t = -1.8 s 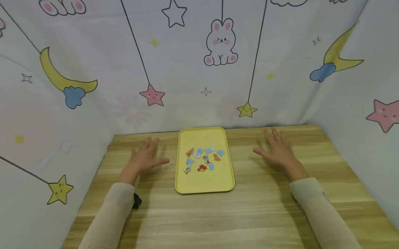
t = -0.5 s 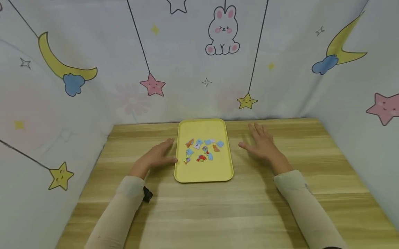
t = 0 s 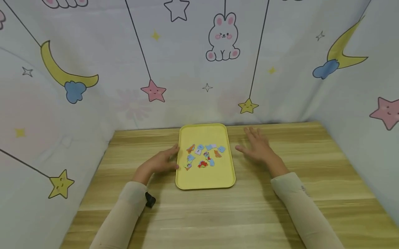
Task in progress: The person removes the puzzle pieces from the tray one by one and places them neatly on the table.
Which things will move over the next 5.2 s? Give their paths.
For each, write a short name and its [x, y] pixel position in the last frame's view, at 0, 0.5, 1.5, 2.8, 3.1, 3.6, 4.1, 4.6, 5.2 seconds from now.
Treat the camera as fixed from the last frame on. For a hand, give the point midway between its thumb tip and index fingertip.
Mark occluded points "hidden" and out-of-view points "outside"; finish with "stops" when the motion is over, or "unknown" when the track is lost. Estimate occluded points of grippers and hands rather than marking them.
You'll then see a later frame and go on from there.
light blue puzzle piece: [221, 149] [221, 149] [221, 149] [221, 150] [222, 150] [222, 149] [226, 144] [230, 143] [238, 142]
right hand: [237, 137] [232, 136] [218, 142] [217, 150] [217, 149] [216, 148] [220, 144] [224, 142] [231, 141]

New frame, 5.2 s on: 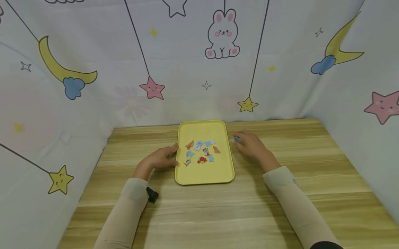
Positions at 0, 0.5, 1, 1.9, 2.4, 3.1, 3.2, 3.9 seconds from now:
light blue puzzle piece: [237, 139] [240, 139] [241, 140] [242, 140] [243, 141] [244, 141] [245, 140] [247, 140]
right hand: [230, 138] [233, 138] [233, 139] [235, 140] [235, 140] [236, 140] [237, 140] [239, 139]

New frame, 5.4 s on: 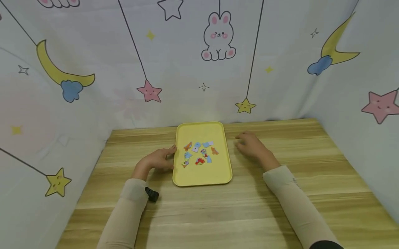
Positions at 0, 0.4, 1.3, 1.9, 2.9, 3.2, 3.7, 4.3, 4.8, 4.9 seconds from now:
orange puzzle piece: [214, 151] [214, 151] [214, 151] hidden hidden [213, 150] [213, 150] [219, 147] [224, 145] [226, 145]
right hand: [233, 140] [222, 142] [209, 150] [208, 152] [209, 156] [209, 155] [208, 152] [213, 149] [219, 147] [220, 146]

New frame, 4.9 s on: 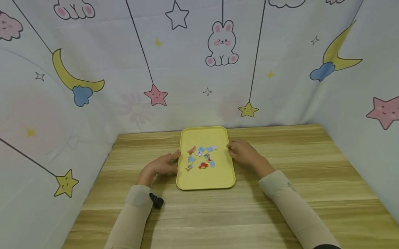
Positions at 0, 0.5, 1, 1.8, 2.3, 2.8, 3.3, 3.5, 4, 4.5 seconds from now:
orange puzzle piece: [229, 147] [240, 147] [251, 145] [261, 146] [260, 148] [258, 148] hidden hidden hidden [259, 149]
right hand: [224, 149] [234, 147] [245, 146] [254, 148] [253, 149] [252, 148] [247, 146] [244, 146] [234, 145] [224, 145]

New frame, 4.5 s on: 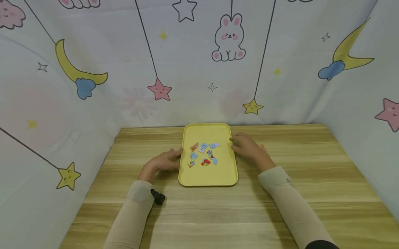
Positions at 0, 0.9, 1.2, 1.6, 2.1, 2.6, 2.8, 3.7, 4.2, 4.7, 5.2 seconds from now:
blue and white puzzle piece: [214, 146] [214, 146] [214, 146] [214, 146] [214, 147] hidden hidden [217, 148] [220, 148] [220, 143] [224, 140]
right hand: [227, 142] [220, 144] [217, 144] [212, 145] [208, 147] [209, 147] [208, 147] [211, 149] [214, 150] [214, 143] [219, 139]

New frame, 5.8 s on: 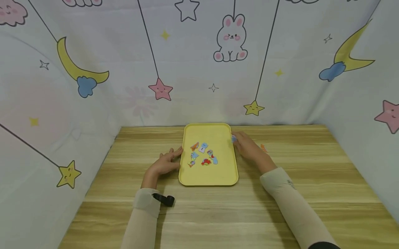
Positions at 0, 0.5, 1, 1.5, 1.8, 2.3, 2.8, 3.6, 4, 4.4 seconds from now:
blue and white puzzle piece: [234, 139] [239, 138] [245, 138] [253, 138] [257, 138] [262, 140] [265, 142] [269, 145] [268, 146] hidden
right hand: [229, 137] [235, 136] [241, 136] [248, 136] [251, 137] [256, 138] [260, 140] [263, 143] [262, 143] [258, 140]

